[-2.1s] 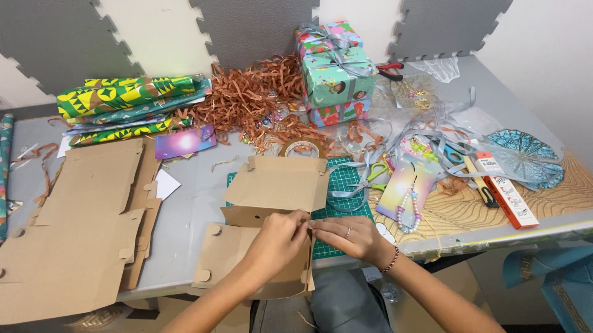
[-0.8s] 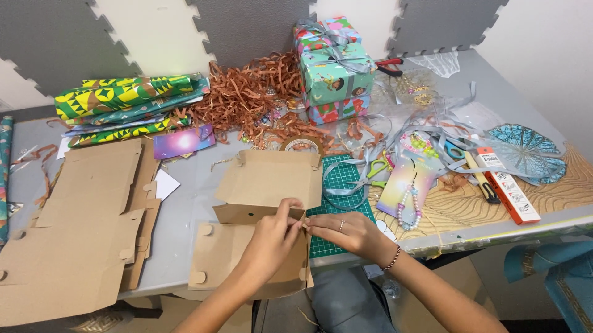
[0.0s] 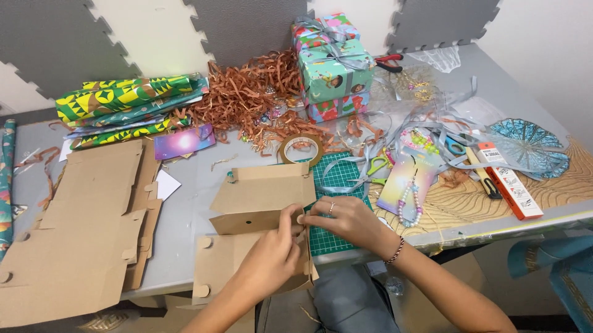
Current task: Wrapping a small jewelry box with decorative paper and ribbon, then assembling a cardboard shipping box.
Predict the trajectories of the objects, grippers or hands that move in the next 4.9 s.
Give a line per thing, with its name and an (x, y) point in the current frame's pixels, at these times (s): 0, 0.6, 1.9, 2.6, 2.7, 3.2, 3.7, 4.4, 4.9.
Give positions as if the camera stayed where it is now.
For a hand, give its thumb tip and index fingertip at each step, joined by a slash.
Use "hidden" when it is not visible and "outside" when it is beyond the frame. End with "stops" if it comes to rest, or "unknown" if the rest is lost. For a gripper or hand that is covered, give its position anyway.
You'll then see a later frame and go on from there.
brown cardboard box with hinged lid: (258, 229) (258, 235) (264, 236) (253, 236) (254, 232) (249, 228) (247, 232) (241, 240) (241, 234)
left hand: (296, 243)/(301, 209) (176, 258)/(189, 235) (255, 297)/(273, 285) (295, 263)/(298, 246) (296, 258)/(299, 250) (298, 248)/(307, 233) (304, 260)/(309, 245) (299, 270)/(310, 251) (261, 283)/(258, 275)
right hand: (310, 219)/(305, 220) (301, 205)/(301, 208) (316, 261)/(314, 259) (307, 269)/(310, 247) (319, 293)/(321, 266) (313, 280)/(308, 281) (311, 267)/(311, 270) (311, 255)/(308, 245) (296, 254)/(290, 247)

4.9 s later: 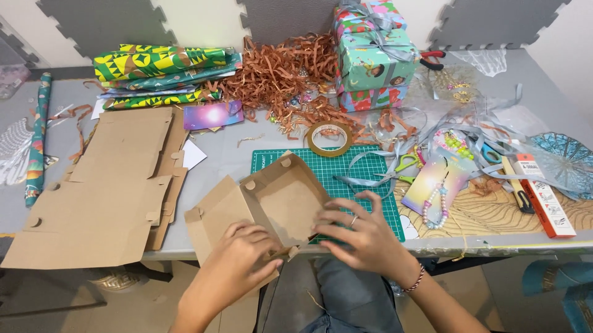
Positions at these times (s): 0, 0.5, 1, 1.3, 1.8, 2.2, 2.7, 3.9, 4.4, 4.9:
left hand: (281, 262)/(279, 254) (295, 243)/(294, 250) (293, 241)/(294, 245) (294, 241)/(294, 245) (291, 232)/(289, 240) (297, 232)/(296, 241) (303, 229)/(297, 239) (290, 240)/(291, 246) (285, 233)/(289, 239) (281, 229)/(291, 238)
right hand: (319, 239)/(315, 231) (295, 252)/(295, 257) (299, 249)/(296, 252) (299, 248)/(299, 253) (301, 251)/(299, 252) (303, 248)/(300, 250) (306, 240)/(308, 234) (301, 239)/(304, 239) (299, 241)/(301, 242) (302, 236)/(295, 234)

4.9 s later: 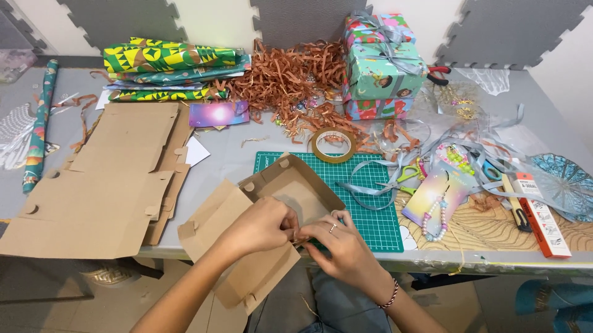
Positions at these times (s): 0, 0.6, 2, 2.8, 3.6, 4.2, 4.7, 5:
brown cardboard box with hinged lid: (265, 222) (267, 223) (279, 217) (304, 189) (285, 192) (281, 193) (280, 197) (279, 198)
left hand: (284, 232)/(293, 242) (296, 237)/(289, 240) (291, 199)/(293, 201) (244, 202)/(234, 186) (308, 216)/(303, 217) (305, 229)/(303, 219) (310, 248)/(299, 226) (304, 245)/(297, 225)
right hand: (305, 241)/(299, 238) (307, 248)/(303, 239) (304, 242)/(310, 244) (318, 146)/(321, 123) (319, 212)/(322, 208) (312, 226)/(315, 223) stops

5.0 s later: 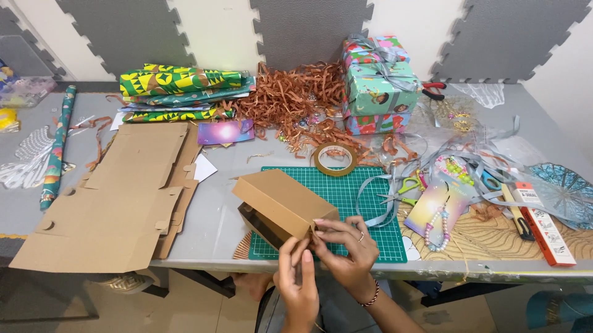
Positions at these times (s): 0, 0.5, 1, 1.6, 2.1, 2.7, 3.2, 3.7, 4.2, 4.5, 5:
brown cardboard box with hinged lid: (282, 209) (278, 214) (275, 217) (273, 216) (272, 217) (302, 220) (305, 219) (302, 211) (301, 212) (295, 207) (306, 215)
left hand: (307, 255)/(300, 236) (318, 259)/(303, 233) (320, 258)/(306, 232) (321, 262)/(309, 239) (319, 263)/(307, 238) (256, 252)/(233, 242) (277, 247)/(278, 245) (284, 249)/(283, 250) (283, 249)/(280, 263) (285, 256)/(284, 262) (278, 249)/(277, 248)
right hand: (312, 238)/(319, 235) (314, 239)/(314, 236) (318, 239)/(320, 232) (314, 237)/(319, 234) (316, 235)/(311, 233) (342, 182)/(338, 166) (306, 250)/(308, 249) (299, 249)/(300, 254) (292, 255)/(297, 255) (297, 254)/(299, 252) (297, 253)/(294, 252)

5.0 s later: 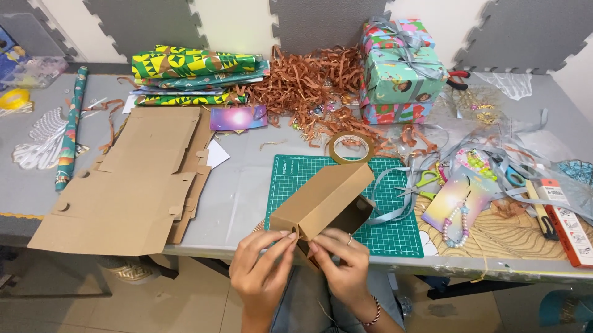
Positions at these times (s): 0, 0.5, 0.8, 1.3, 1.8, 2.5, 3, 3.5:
brown cardboard box with hinged lid: (322, 205) (321, 205) (314, 203) (316, 203) (316, 203) (314, 219) (311, 212) (311, 207)
clump of copper-brown shredded paper: hidden hidden hidden hidden hidden (338, 118) (327, 111) (337, 51)
left hand: (293, 239)/(293, 238) (295, 242)/(292, 239) (292, 253)/(300, 248) (297, 242)/(302, 247) (298, 252)/(280, 247) (282, 234)/(280, 235) (283, 236)/(282, 230) (269, 206)/(267, 195)
right hand: (311, 243)/(309, 242) (306, 235)/(304, 231) (307, 230)/(302, 227) (309, 227)/(306, 223) (309, 225)/(304, 213) (353, 110)/(357, 124) (334, 113)/(337, 119) (343, 11)/(339, 14)

